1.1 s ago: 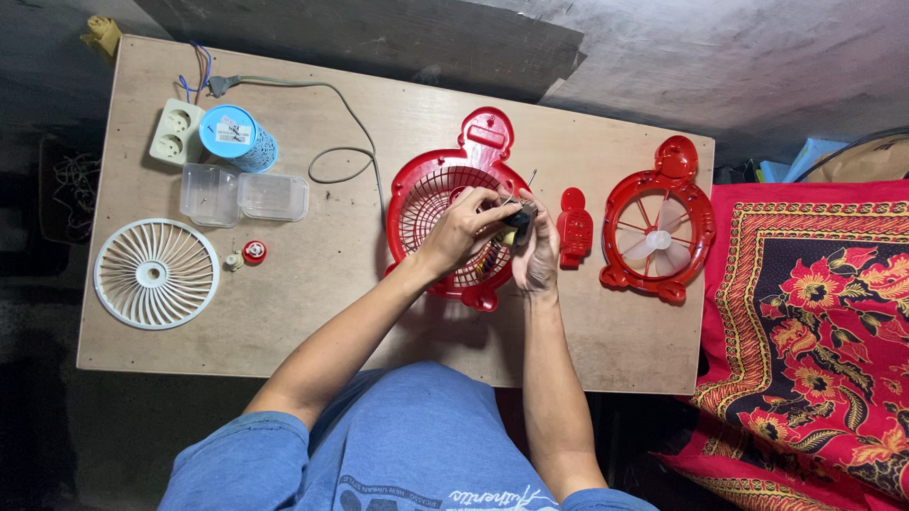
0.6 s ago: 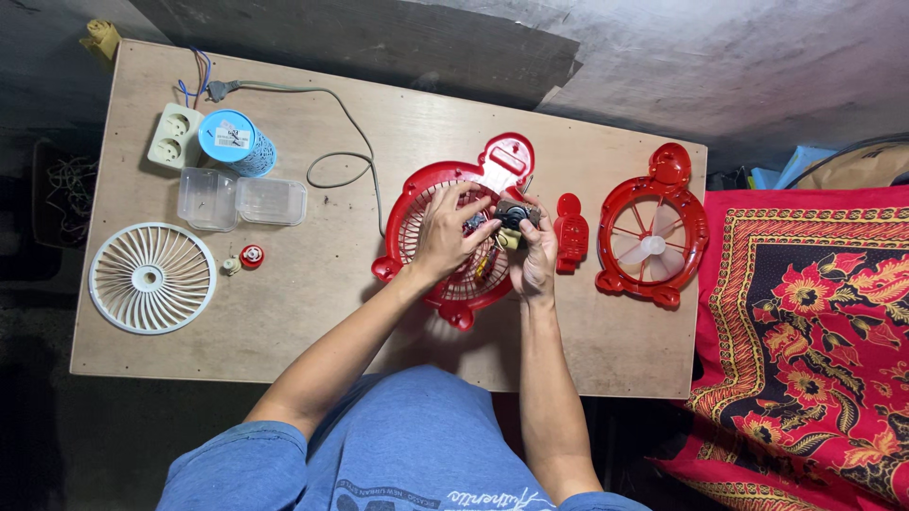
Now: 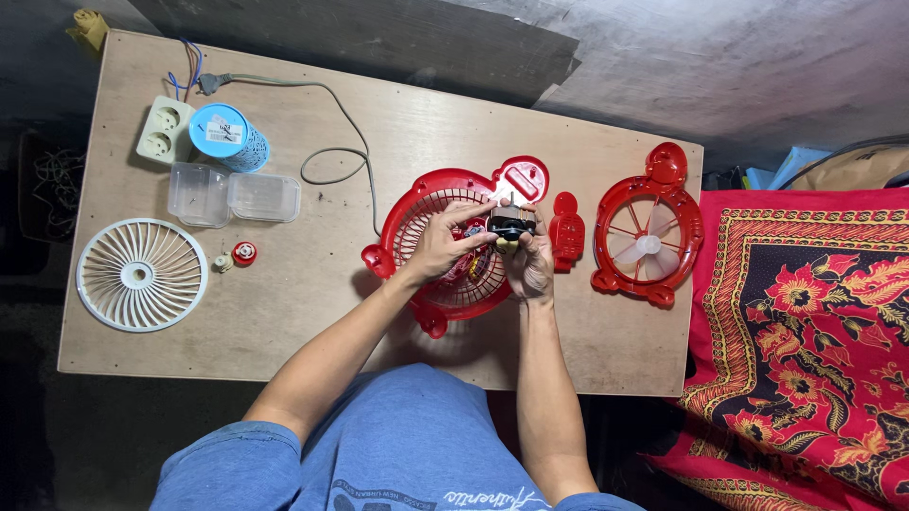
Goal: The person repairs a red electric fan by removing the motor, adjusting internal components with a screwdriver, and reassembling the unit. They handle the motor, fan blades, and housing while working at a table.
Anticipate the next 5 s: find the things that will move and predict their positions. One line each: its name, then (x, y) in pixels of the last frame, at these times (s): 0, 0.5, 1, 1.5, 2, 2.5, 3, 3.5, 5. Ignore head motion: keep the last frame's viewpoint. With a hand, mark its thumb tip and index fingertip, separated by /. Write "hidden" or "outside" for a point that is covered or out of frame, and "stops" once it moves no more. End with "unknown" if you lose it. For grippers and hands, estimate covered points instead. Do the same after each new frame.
black and metal fan motor: (510, 226) (504, 223) (502, 225) (499, 222) (498, 222) (497, 225) (497, 219) (498, 215) (484, 218)
left hand: (494, 240)/(496, 203) (485, 236)/(489, 204) (484, 236)/(490, 205) (481, 218)/(485, 202) (482, 215)/(489, 201) (479, 212)/(488, 203) (482, 221)/(473, 187) (505, 245)/(489, 198) (480, 235)/(478, 193)
right hand: (526, 237)/(525, 204) (511, 235)/(520, 198) (520, 234)/(520, 206) (522, 219)/(515, 207) (517, 216)/(513, 209) (518, 213)/(502, 212) (517, 218)/(512, 210) (537, 218)/(513, 212) (505, 238)/(510, 224)

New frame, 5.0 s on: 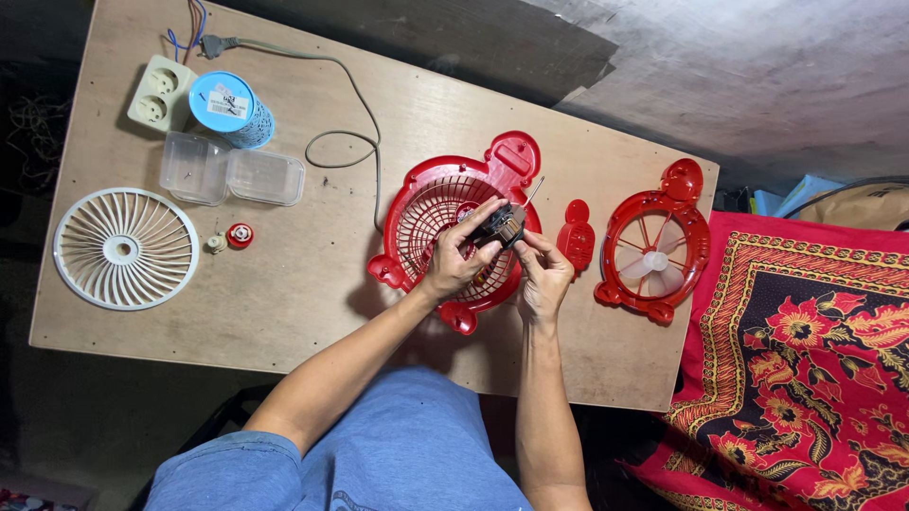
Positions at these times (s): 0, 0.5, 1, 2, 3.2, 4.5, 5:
black and metal fan motor: (501, 226) (495, 223) (485, 220) (480, 228) (471, 228) stops
left hand: (498, 246)/(499, 201) (480, 216)/(493, 198) (492, 232)/(489, 197) (464, 212)/(480, 210) (462, 181)/(460, 215) (467, 195)/(458, 224) (468, 207)/(470, 213)
right hand: (519, 246)/(526, 232) (505, 247)/(516, 235) (498, 244)/(506, 232) (492, 226)/(492, 213) (480, 227)/(475, 220) (496, 198)/(479, 223) (501, 201)/(479, 206)

